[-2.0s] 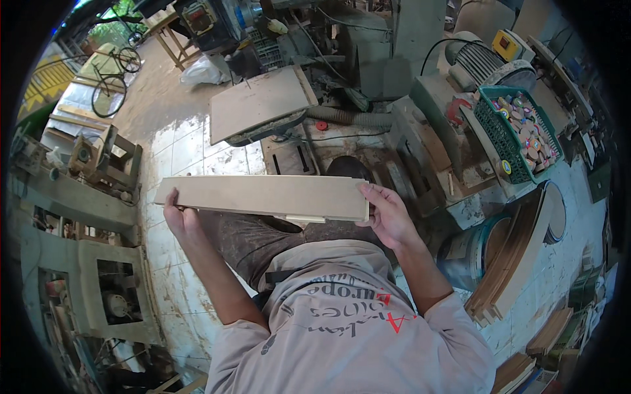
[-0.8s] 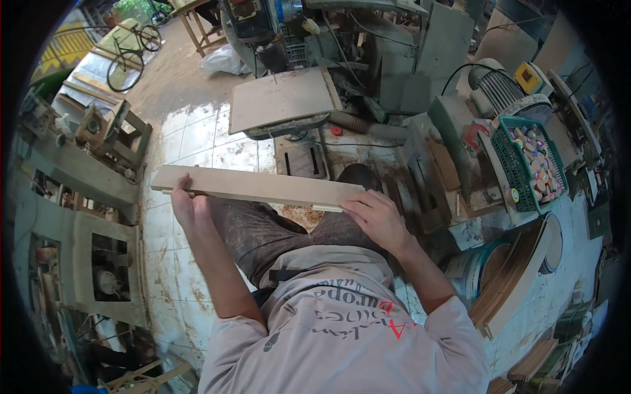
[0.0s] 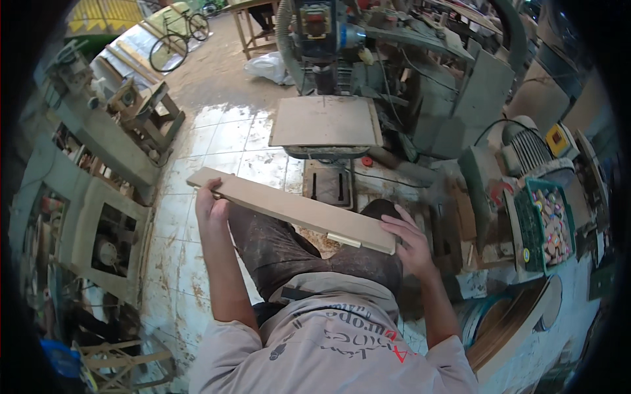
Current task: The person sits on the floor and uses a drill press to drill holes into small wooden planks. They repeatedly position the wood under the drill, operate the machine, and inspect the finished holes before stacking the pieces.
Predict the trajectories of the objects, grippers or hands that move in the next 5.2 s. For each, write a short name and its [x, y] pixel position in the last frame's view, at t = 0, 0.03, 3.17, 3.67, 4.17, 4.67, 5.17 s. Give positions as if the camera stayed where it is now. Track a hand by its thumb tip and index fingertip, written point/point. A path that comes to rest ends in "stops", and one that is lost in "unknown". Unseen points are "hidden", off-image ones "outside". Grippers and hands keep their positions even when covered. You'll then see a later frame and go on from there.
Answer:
wooden drilling template with edge stops: [294, 221] [291, 222] [291, 174] stops
drill press feed lever with black grip: hidden hidden hidden hidden hidden [401, 81] outside
left hand: [216, 178]/[216, 176] [217, 177]/[217, 177] [276, 169]/[274, 189] [276, 168]/[275, 189] [278, 167]/[276, 188] [276, 169]/[273, 189] [280, 169]/[280, 187]

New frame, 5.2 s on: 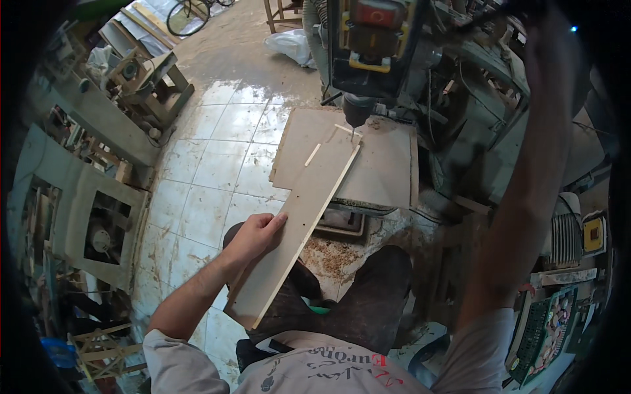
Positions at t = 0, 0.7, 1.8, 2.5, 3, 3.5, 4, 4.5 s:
wooden drilling template with edge stops: [299, 221] [347, 213] [348, 153] [344, 151] stops
drill press feed lever with black grip: [498, 14] hidden hidden [553, 34] [561, 40] [565, 50] [544, 120] [491, 158]
left hand: [284, 217]/[282, 235] [340, 218]/[342, 230] [336, 167]/[337, 145] stops
right hand: [543, 24]/[551, 24] [398, 288]/[398, 272] [505, 40]/[495, 35] unknown

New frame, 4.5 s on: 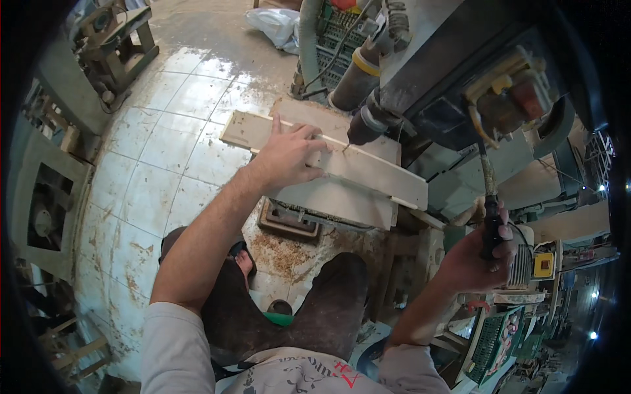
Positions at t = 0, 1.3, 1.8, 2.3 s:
wooden drilling template with edge stops: [329, 158] [343, 148] stops
drill press feed lever with black grip: [491, 209] [578, 109] [580, 130] [577, 146]
left hand: [320, 176]/[323, 152] [332, 161]/[333, 141] stops

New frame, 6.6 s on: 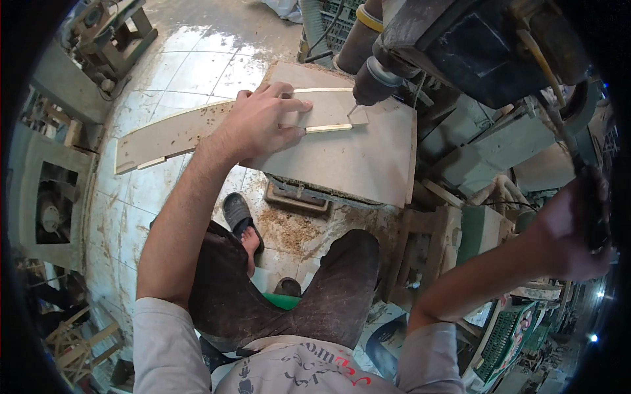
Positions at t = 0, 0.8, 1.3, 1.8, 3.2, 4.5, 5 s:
wooden drilling template with edge stops: [233, 123] [228, 123] [222, 132] [307, 226] [320, 287] [296, 275] [294, 260]
long thin wooden plank: hidden hidden hidden [335, 263] [397, 361] [385, 317] [386, 315]
left hand: [297, 135]/[303, 107] [293, 134]/[302, 109] [287, 155]/[299, 127] [343, 257]/[378, 222] [325, 304]/[336, 247] [295, 286]/[295, 244] [290, 272]/[289, 217]

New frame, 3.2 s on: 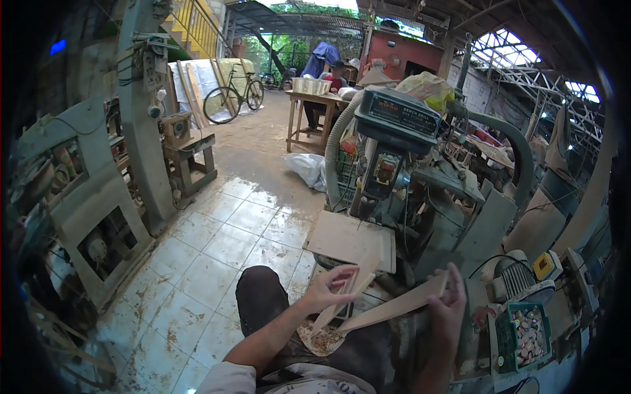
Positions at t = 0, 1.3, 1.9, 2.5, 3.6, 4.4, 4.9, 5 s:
wooden drilling template with edge stops: [350, 291] [339, 282] [336, 284] [336, 284] [340, 256] [367, 285] stops
long thin wooden plank: [396, 306] [404, 374] [404, 372] [404, 372] hidden hidden hidden hidden
long thin wooden plank: hidden outside outside outside [491, 323] [397, 279] [374, 275] [372, 276]
left hand: [353, 300]/[356, 268] [338, 288]/[339, 263] [335, 288]/[335, 258] [335, 280]/[335, 251] [320, 253]/[340, 226] [355, 269]/[375, 260] [361, 271]/[382, 269] [361, 270]/[381, 266]
right hand: [429, 301]/[451, 268] outside outside outside [487, 368]/[465, 347] [383, 322]/[401, 294] [361, 311]/[389, 283] [358, 312]/[387, 283]

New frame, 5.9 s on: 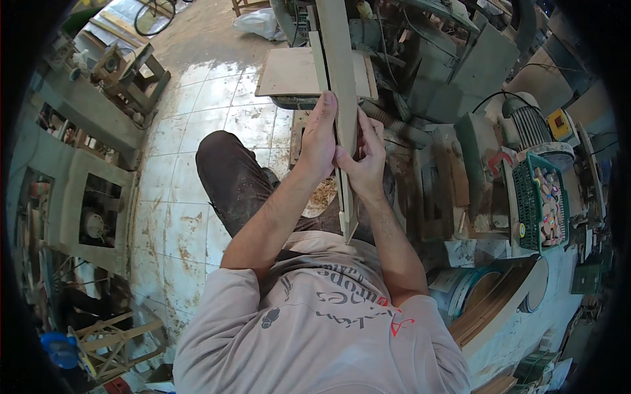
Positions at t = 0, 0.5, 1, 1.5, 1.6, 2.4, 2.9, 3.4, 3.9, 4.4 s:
wooden drilling template with edge stops: [332, 118] [333, 111] [336, 104] [336, 101] [338, 105] [327, 123] [330, 119] [331, 119] [342, 126] [339, 122]
long thin wooden plank: [346, 108] [348, 96] [351, 94] [351, 92] [351, 95] [340, 112] [344, 110] [343, 110] [367, 114] [352, 114]
left hand: [319, 91]/[349, 85] [319, 93]/[358, 95] [332, 97]/[355, 91] [334, 95]/[357, 94] [329, 97]/[356, 96] [319, 92]/[348, 87] [319, 91]/[347, 88] [316, 90]/[345, 86] [314, 89]/[354, 90] [323, 90]/[357, 88]
right hand: [332, 151]/[358, 105] [336, 149]/[361, 109] [338, 152]/[361, 111] [341, 147]/[363, 111] [338, 143]/[360, 111] [330, 143]/[353, 112] [332, 152]/[354, 121] [334, 160]/[353, 129] [348, 161]/[370, 131] [339, 159]/[362, 125]

